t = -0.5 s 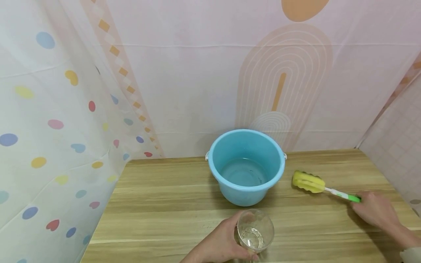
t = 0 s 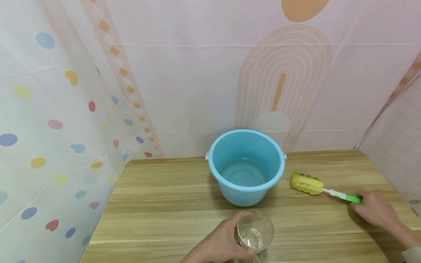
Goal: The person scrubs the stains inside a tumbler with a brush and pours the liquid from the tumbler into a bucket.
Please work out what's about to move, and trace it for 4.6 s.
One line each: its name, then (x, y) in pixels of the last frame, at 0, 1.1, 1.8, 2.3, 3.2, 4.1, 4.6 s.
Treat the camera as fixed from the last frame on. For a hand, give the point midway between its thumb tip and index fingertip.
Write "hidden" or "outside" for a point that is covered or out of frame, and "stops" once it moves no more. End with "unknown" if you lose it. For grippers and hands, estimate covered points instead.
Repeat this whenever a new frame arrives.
right hand: (340, 200) (338, 182) (321, 172) (305, 165) (277, 167) (266, 164) (267, 165)

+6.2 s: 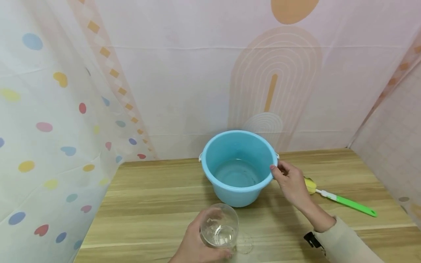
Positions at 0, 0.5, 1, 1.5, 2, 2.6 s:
clear tumbler: (220, 228) (204, 217) (194, 203) (185, 188) (180, 174) (182, 158)
left hand: (217, 227) (201, 216) (190, 202) (182, 185) (177, 172) (178, 156)

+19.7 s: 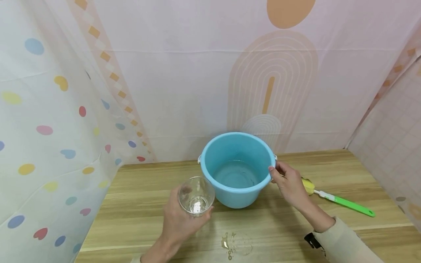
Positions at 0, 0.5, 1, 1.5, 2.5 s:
clear tumbler: (196, 197) (206, 209) (218, 218) (228, 224) (244, 234)
left hand: (192, 196) (201, 208) (213, 217) (223, 224) (237, 236)

